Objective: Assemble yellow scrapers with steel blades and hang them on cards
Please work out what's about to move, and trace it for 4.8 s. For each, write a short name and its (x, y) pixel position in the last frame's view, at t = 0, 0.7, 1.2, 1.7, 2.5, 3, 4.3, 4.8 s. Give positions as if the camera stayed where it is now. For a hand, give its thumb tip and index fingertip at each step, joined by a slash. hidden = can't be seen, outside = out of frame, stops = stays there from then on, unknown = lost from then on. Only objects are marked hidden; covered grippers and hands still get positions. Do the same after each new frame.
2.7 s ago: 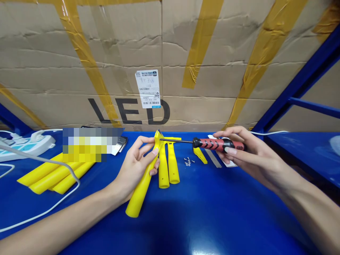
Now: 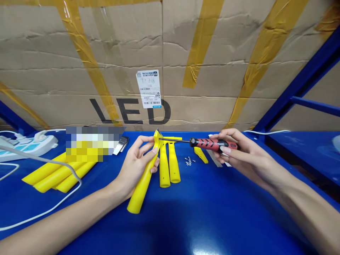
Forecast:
yellow scraper with blade: (146, 175) (144, 175) (142, 174) (143, 165) (146, 169) (153, 175) (194, 164) (180, 141)
red and black screwdriver: (206, 143) (206, 145) (202, 147) (216, 137) (205, 171) (212, 178) stops
black and white hanging card: hidden hidden (244, 147) (244, 147) (244, 147) (244, 147) (253, 128) (234, 137)
left hand: (162, 148)/(155, 143) (164, 149)/(154, 144) (162, 147)/(156, 142) (157, 139)/(152, 130) (161, 144)/(158, 135) (173, 147)/(168, 137) (209, 140)/(205, 136) (183, 119)/(189, 119)
right hand: (219, 144)/(217, 139) (218, 144)/(215, 142) (213, 142)/(211, 144) (227, 130)/(220, 136) (201, 172)/(197, 159) (203, 153)/(206, 156) (252, 131)/(252, 120) (234, 131)/(237, 146)

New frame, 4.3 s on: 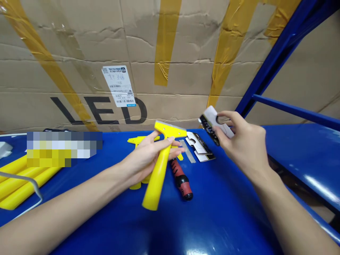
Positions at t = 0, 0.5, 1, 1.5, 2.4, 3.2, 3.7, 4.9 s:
yellow scraper with blade: (161, 163) (149, 140) (151, 127) (154, 128) (161, 131) (191, 183) (166, 157) (32, 154)
black and white hanging card: (215, 125) (193, 134) (180, 148) (176, 147) (168, 147) (169, 151) (187, 129) (43, 132)
left hand: (175, 138)/(174, 134) (151, 118)/(157, 117) (146, 114)/(142, 112) (147, 114)/(144, 113) (159, 118)/(162, 117) (170, 130)/(178, 132) (166, 126)/(178, 138) (22, 152)/(32, 153)
right hand: (216, 127)/(216, 117) (196, 128)/(202, 143) (181, 141)/(186, 147) (179, 142)/(182, 131) (177, 144)/(175, 136) (178, 144)/(183, 135) (194, 127)/(192, 125) (73, 126)/(77, 130)

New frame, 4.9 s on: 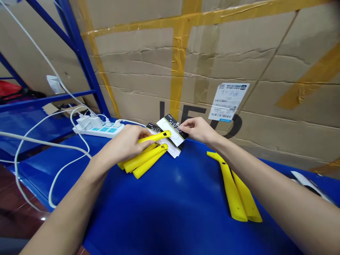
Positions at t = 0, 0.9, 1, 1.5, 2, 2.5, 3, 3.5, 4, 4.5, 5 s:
yellow scraper with blade: (147, 140) (152, 141) (153, 140) (138, 147) stops
black and white hanging card: (172, 130) (167, 135) (169, 134) (176, 134) stops
yellow scraper handle: (232, 190) (232, 190) (232, 190) (232, 190) (233, 192) (232, 181) (245, 178) (238, 172) (227, 167) stops
steel blade strip: (296, 198) (296, 198) (296, 198) (296, 198) (296, 198) (296, 198) (303, 206) (287, 183) (260, 168) (259, 170) (252, 171)
left hand: (157, 141)/(153, 141) (162, 151)/(164, 135) (165, 153)/(167, 137) (177, 153)/(183, 143) (236, 171)/(226, 165) (248, 168)/(240, 154) (262, 182)/(256, 174) (250, 177)/(249, 174) (235, 174)/(235, 166) (239, 176)/(239, 170) (239, 174)/(235, 170)
right hand: (178, 127)/(179, 131) (181, 139)/(180, 136) (183, 142)/(182, 138) (220, 144)/(218, 141) (265, 171)/(265, 171) (317, 195)/(311, 192) (313, 207)/(314, 202) (297, 178)/(308, 182) (276, 169)/(274, 159) (272, 170)/(281, 173) (270, 160)/(256, 154)

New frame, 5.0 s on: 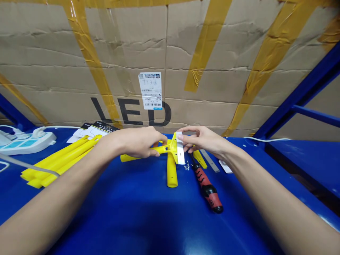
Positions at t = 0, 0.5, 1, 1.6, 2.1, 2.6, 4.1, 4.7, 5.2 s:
yellow clamp plate: (200, 159) (199, 156) (203, 154) (194, 141) (200, 135) (189, 142) (180, 145) stops
left hand: (159, 154)/(159, 151) (161, 156)/(164, 152) (162, 159)/(165, 153) (160, 160)/(164, 153) (158, 159)/(161, 153) (156, 159)/(157, 153) (155, 153)/(158, 150) stops
right hand: (175, 136)/(176, 134) (199, 157)/(196, 151) (206, 154)/(197, 146) (193, 138)/(200, 138) (193, 132)/(199, 135) (184, 140)/(185, 133) (173, 144)/(177, 139) (174, 143)/(178, 139) (171, 142)/(180, 141)

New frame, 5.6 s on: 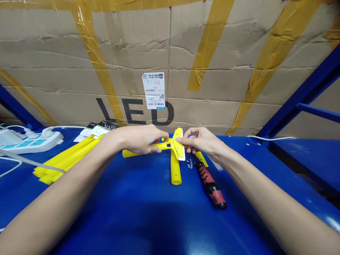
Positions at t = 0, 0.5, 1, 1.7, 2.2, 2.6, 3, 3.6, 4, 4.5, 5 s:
yellow scraper handle: (154, 148) (155, 144) (157, 142) (157, 142) (157, 142) (157, 141) (157, 139) (157, 136) stops
steel blade strip: (182, 146) (183, 145) (181, 145) (181, 146) (181, 147) (181, 146) (181, 143) (181, 140) stops
yellow clamp plate: (178, 145) (178, 145) (177, 144) (177, 145) (176, 145) (176, 145) (177, 142) (176, 138) stops
left hand: (160, 150)/(161, 148) (160, 148)/(164, 144) (173, 148)/(168, 149) (175, 147)/(163, 147) (175, 146)/(163, 147) (174, 146)/(162, 147) (174, 144)/(162, 145) (174, 141)/(162, 142) stops
right hand: (172, 142)/(183, 141) (173, 147)/(177, 139) (171, 143)/(175, 139) (172, 142)/(177, 140) (174, 144)/(180, 141) (174, 145)/(179, 140) (180, 142)/(184, 137) (180, 136)/(187, 134) (184, 137)/(188, 132) stops

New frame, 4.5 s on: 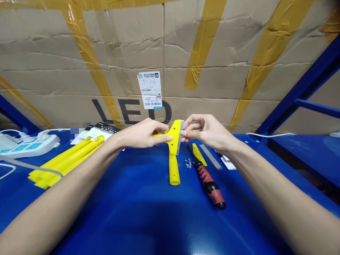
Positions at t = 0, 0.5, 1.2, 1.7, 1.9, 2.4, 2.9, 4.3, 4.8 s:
yellow scraper handle: (155, 135) (155, 136) (155, 139) (155, 141) (155, 141) (152, 143) (152, 145) (146, 150) (147, 151)
steel blade strip: (180, 137) (180, 139) (179, 141) (180, 145) (180, 144) (175, 149) (175, 151) (175, 155) (174, 151)
yellow clamp plate: (175, 137) (175, 138) (175, 141) (175, 143) (175, 143) (170, 148) (170, 150) stops
left hand: (173, 139)/(160, 142) (173, 140)/(160, 143) (172, 143)/(163, 146) (173, 143)/(162, 147) (173, 144)/(163, 148) (169, 149)/(156, 152) (169, 151)/(156, 153) (168, 149)/(161, 155) (168, 151)/(156, 155)
right hand: (182, 136)/(184, 130) (181, 136)/(184, 131) (174, 138)/(176, 135) (174, 141)/(179, 139) (172, 140)/(178, 140) (197, 157)/(193, 155) (195, 159)/(191, 160) (179, 147)/(177, 150) (200, 159)/(199, 158)

